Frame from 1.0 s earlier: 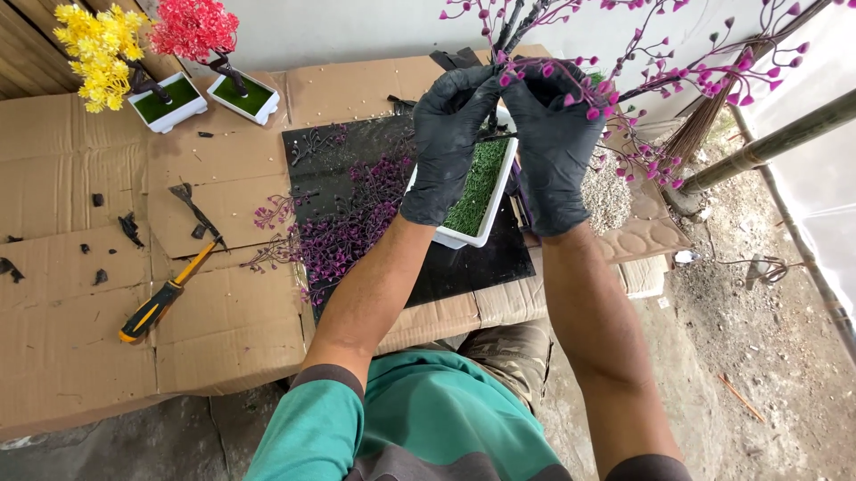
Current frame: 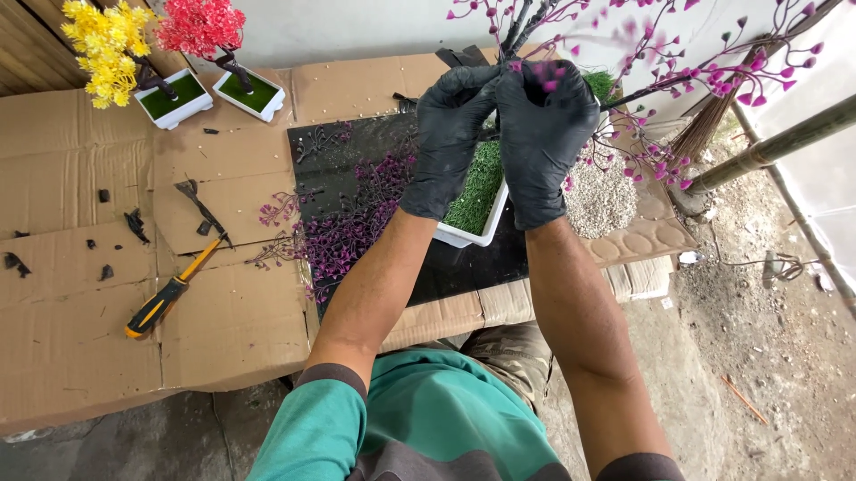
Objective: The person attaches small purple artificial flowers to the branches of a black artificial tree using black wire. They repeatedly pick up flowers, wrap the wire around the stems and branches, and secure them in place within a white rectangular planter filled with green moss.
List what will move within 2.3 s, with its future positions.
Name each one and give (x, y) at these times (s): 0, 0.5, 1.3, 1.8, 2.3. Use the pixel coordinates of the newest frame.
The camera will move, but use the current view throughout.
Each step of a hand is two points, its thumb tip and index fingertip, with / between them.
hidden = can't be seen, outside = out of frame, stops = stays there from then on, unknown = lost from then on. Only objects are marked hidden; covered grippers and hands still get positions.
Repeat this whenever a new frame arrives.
purple artificial flower sprig: (572, 64) (569, 71) (570, 83) (568, 91) (568, 91)
left hand: (499, 90)/(492, 73) (500, 90)/(495, 72) (499, 89)/(494, 73) (499, 96)/(492, 77) (433, 157)/(429, 146)
right hand: (532, 73)/(538, 79) (511, 68)/(532, 65) (505, 75)/(520, 77) (483, 219)/(486, 221) (514, 261)/(502, 262)

